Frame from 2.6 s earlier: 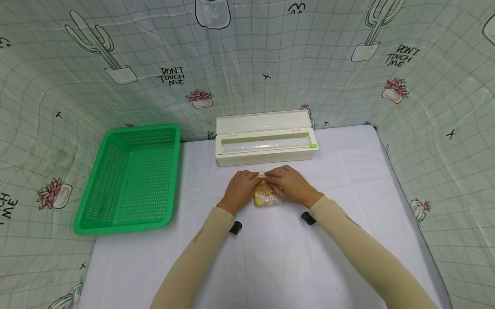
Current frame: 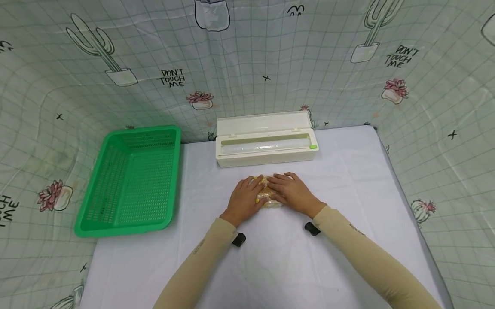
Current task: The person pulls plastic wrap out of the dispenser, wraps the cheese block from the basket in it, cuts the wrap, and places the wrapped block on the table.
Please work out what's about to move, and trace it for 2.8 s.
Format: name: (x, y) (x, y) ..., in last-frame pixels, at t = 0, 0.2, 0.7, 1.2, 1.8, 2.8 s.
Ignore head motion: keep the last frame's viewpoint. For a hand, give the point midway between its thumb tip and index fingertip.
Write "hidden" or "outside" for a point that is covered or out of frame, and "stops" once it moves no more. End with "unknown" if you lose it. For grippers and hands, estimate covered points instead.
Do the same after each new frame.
yellow cheese block in plastic wrap: (268, 193) (267, 192) (267, 192) (269, 195) (263, 203) (262, 202)
left hand: (268, 191) (267, 193) (265, 196) (265, 192) (255, 189) (259, 201)
right hand: (271, 190) (273, 192) (277, 193) (277, 189) (272, 188) (268, 200)

